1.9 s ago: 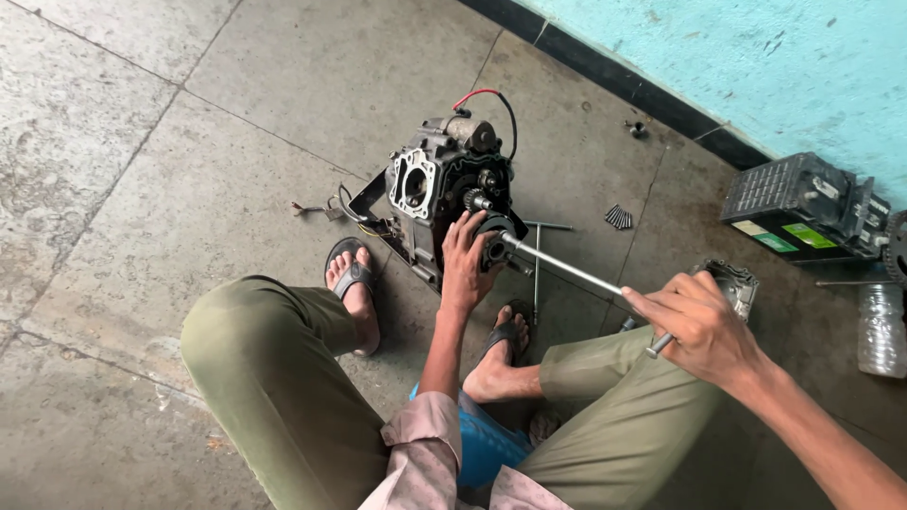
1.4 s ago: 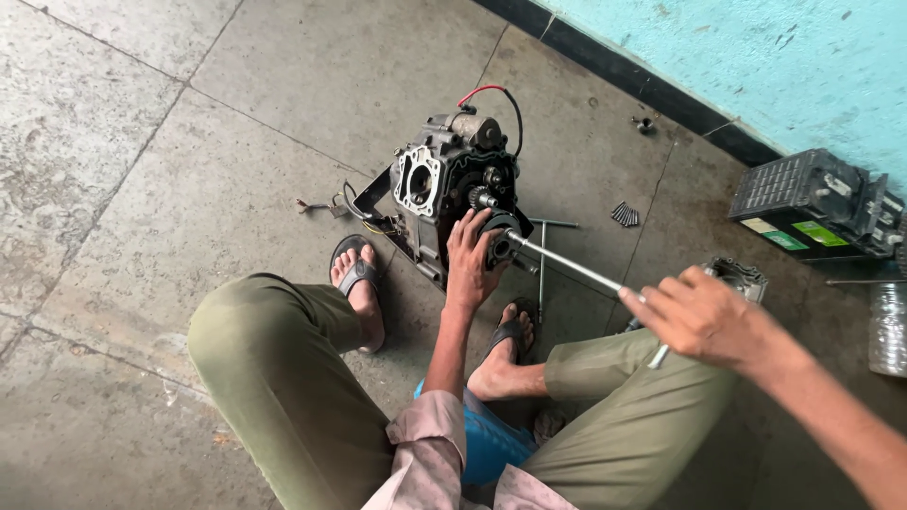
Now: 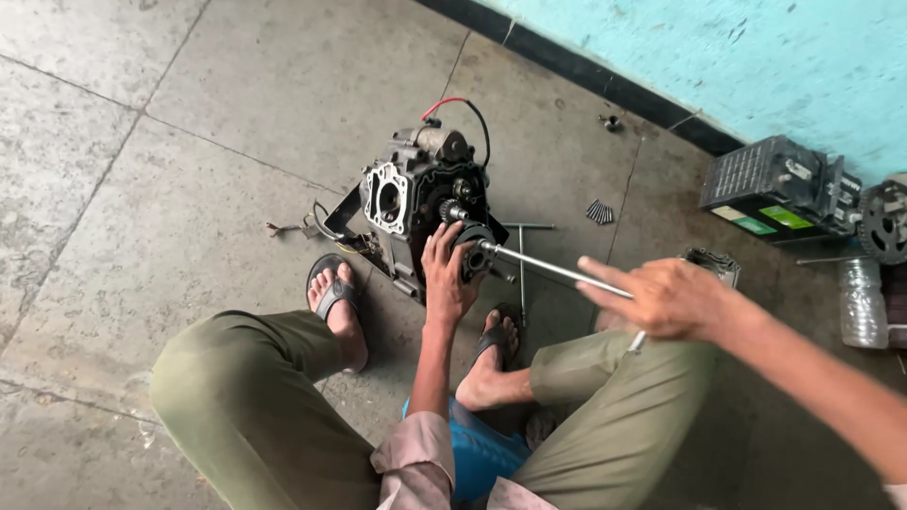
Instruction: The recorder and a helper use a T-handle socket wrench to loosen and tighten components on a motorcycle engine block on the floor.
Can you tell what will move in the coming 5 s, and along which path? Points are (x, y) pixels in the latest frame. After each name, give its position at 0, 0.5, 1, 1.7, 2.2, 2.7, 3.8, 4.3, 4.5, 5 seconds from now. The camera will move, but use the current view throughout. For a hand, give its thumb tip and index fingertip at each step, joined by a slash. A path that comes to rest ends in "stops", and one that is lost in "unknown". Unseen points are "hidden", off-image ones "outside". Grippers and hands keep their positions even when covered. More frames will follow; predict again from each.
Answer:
right hand: (618, 342)/(589, 289) (610, 293)/(593, 282) (625, 315)/(606, 288) (619, 298)/(593, 283) (616, 301)/(582, 285) (624, 288)/(611, 274) (634, 298)/(597, 283) (650, 295)/(613, 283) (648, 297)/(607, 282) (646, 286)/(606, 270)

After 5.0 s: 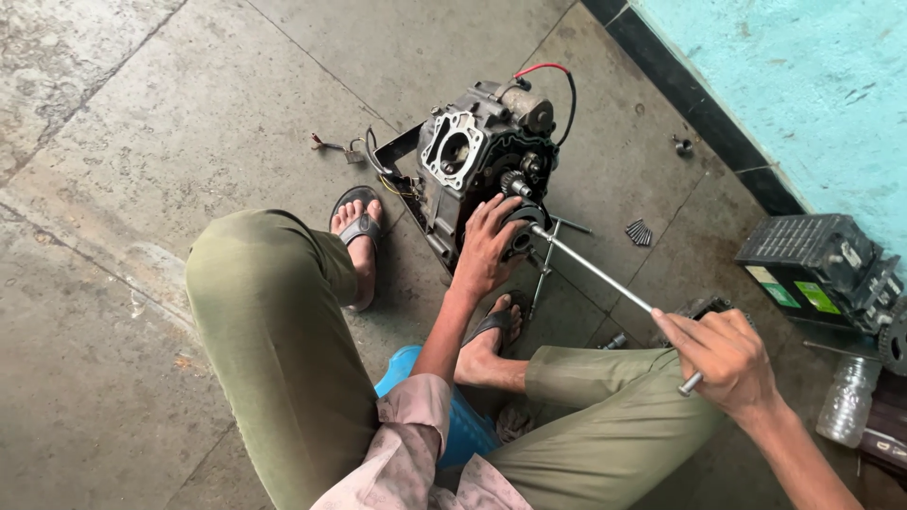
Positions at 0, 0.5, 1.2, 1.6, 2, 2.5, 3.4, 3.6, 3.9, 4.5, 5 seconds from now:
steel T-handle socket wrench: (621, 288) (650, 283) (616, 277) (596, 305) (562, 331) (457, 346) (321, 367) (378, 357) (378, 357) hidden hidden
steel T-handle socket wrench: hidden hidden hidden hidden hidden hidden hidden hidden hidden (564, 352) (628, 352)
left hand: (518, 259)/(524, 223) (523, 258)/(533, 228) (522, 256)/(524, 223) (519, 254)/(528, 226) (517, 262)/(524, 230) (512, 259)/(521, 227) (501, 256)/(505, 232) (510, 245)/(512, 225) (515, 248)/(526, 224) (515, 257)/(519, 221) (523, 254)/(526, 218)
right hand: (691, 339)/(660, 309) (698, 315)/(683, 279) (674, 280)/(669, 242) (647, 325)/(621, 305) (551, 314)/(552, 278) (497, 296)/(500, 291) (346, 400)/(342, 396) (327, 406)/(326, 401) (336, 395)/(334, 392) (565, 385)/(577, 391) (782, 365)/(756, 413)

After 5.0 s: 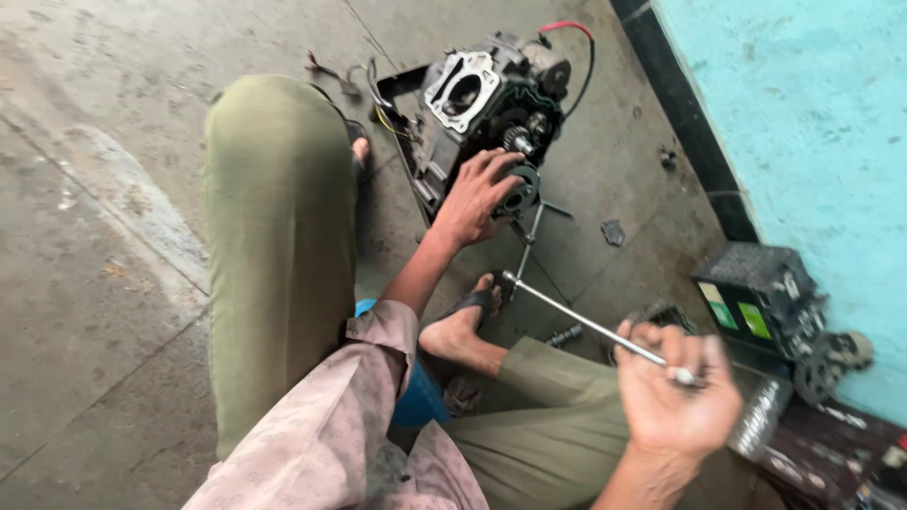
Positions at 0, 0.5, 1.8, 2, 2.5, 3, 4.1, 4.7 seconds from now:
steel T-handle socket wrench: (595, 327) (639, 274) (596, 270) (585, 262) (586, 247) (582, 254) (583, 256) (586, 248)
left hand: (503, 221)/(518, 182) (493, 214)/(521, 179) (480, 208)/(495, 187) (477, 211)/(494, 192) (480, 210)/(501, 190) (477, 208)/(495, 194) (474, 209)/(491, 197) (464, 215)/(483, 193)
right hand: (739, 356)/(708, 397) (635, 348)/(617, 319) (652, 328)/(642, 304) (643, 316)/(634, 294) (655, 301)/(639, 280) (638, 299)/(623, 278) (634, 297)/(629, 279) (638, 312)/(639, 284)

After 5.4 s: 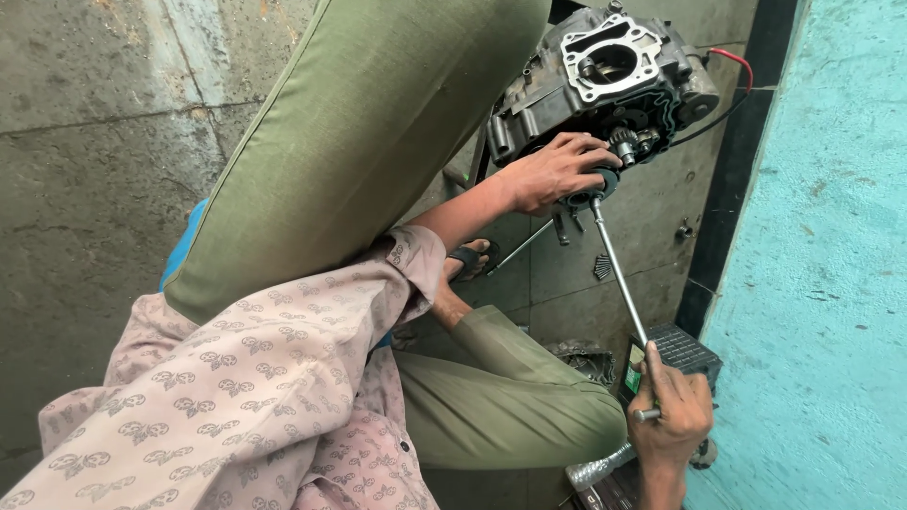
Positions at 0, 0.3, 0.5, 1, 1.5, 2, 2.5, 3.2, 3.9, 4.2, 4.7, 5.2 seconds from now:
steel T-handle socket wrench: (626, 293) (629, 294) (632, 289) (644, 295) (660, 304) (631, 301) (634, 318) (635, 306) (642, 315) (637, 317) (627, 308) (633, 308)
left hand: (553, 189)/(590, 185) (553, 190)/(590, 189) (554, 192)/(592, 188) (558, 196)/(599, 184) (557, 202)/(597, 192) (564, 202)/(597, 197) (567, 202)/(596, 193) (563, 211)/(595, 198) (568, 201)/(601, 195) (560, 203)/(596, 196) (561, 211)/(603, 189) (570, 214)/(616, 187)
right hand: (649, 368)/(649, 343) (658, 376)/(649, 344) (659, 362)/(656, 334) (679, 353)/(706, 317) (693, 384)/(753, 372) (648, 370)/(654, 339) (649, 384)/(655, 363) (653, 370)/(647, 335) (687, 379)/(734, 385) (699, 376)/(761, 374) (642, 354)/(639, 338) (630, 361)/(640, 339)

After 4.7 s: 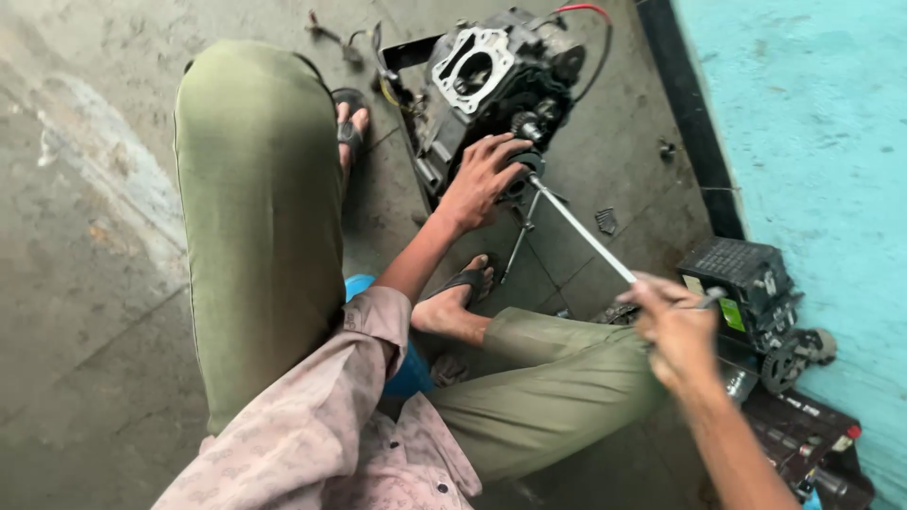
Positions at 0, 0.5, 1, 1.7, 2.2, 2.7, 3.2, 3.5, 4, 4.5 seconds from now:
steel T-handle socket wrench: (607, 255) (598, 258) (612, 251) (602, 261) (651, 241) (594, 254) (579, 271) (580, 259) (607, 268) (574, 294)
left hand: (506, 206)/(524, 171) (515, 204)/(533, 163) (516, 207)/(532, 169) (514, 202)/(529, 166) (545, 275)/(550, 258) (530, 276)/(551, 252) (494, 210)/(511, 174) (500, 197)/(515, 161) (508, 184)/(511, 168) (486, 212)/(495, 195)
right hand: (642, 289)/(634, 275) (624, 305)/(619, 281) (659, 303)/(631, 267) (644, 288)/(655, 254) (687, 328)/(719, 234) (610, 298)/(612, 264) (596, 316)/(591, 279) (605, 288)/(616, 263) (653, 287)/(722, 281) (578, 352)/(579, 312)

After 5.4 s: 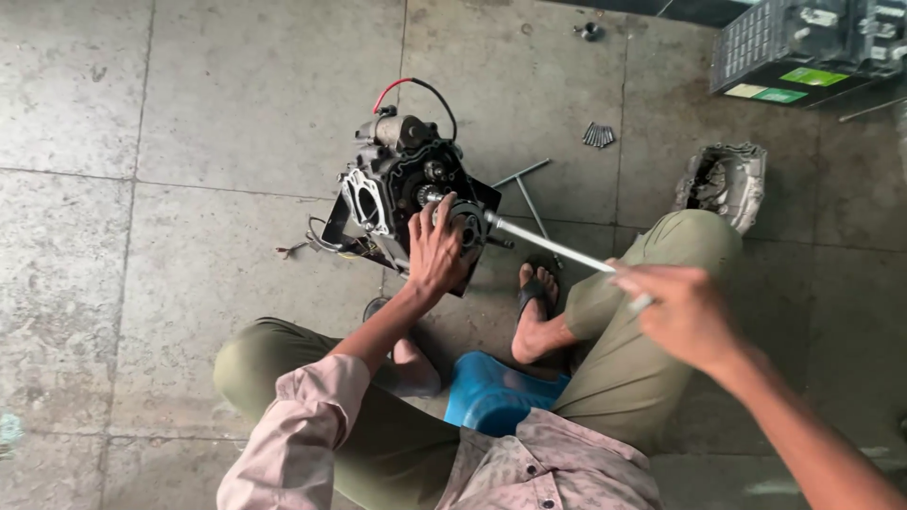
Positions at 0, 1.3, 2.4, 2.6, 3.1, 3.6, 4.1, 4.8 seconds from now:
steel T-handle socket wrench: (571, 254) (562, 245) (553, 236) (549, 243) (558, 223) (539, 256) (534, 251) (543, 240)
right hand: (631, 283)/(613, 265) (597, 254)/(588, 241) (606, 258)/(570, 233) (599, 264)/(567, 242) (597, 241)/(583, 221) (580, 273)/(558, 253) (593, 264)/(554, 245) (575, 245)/(563, 235)

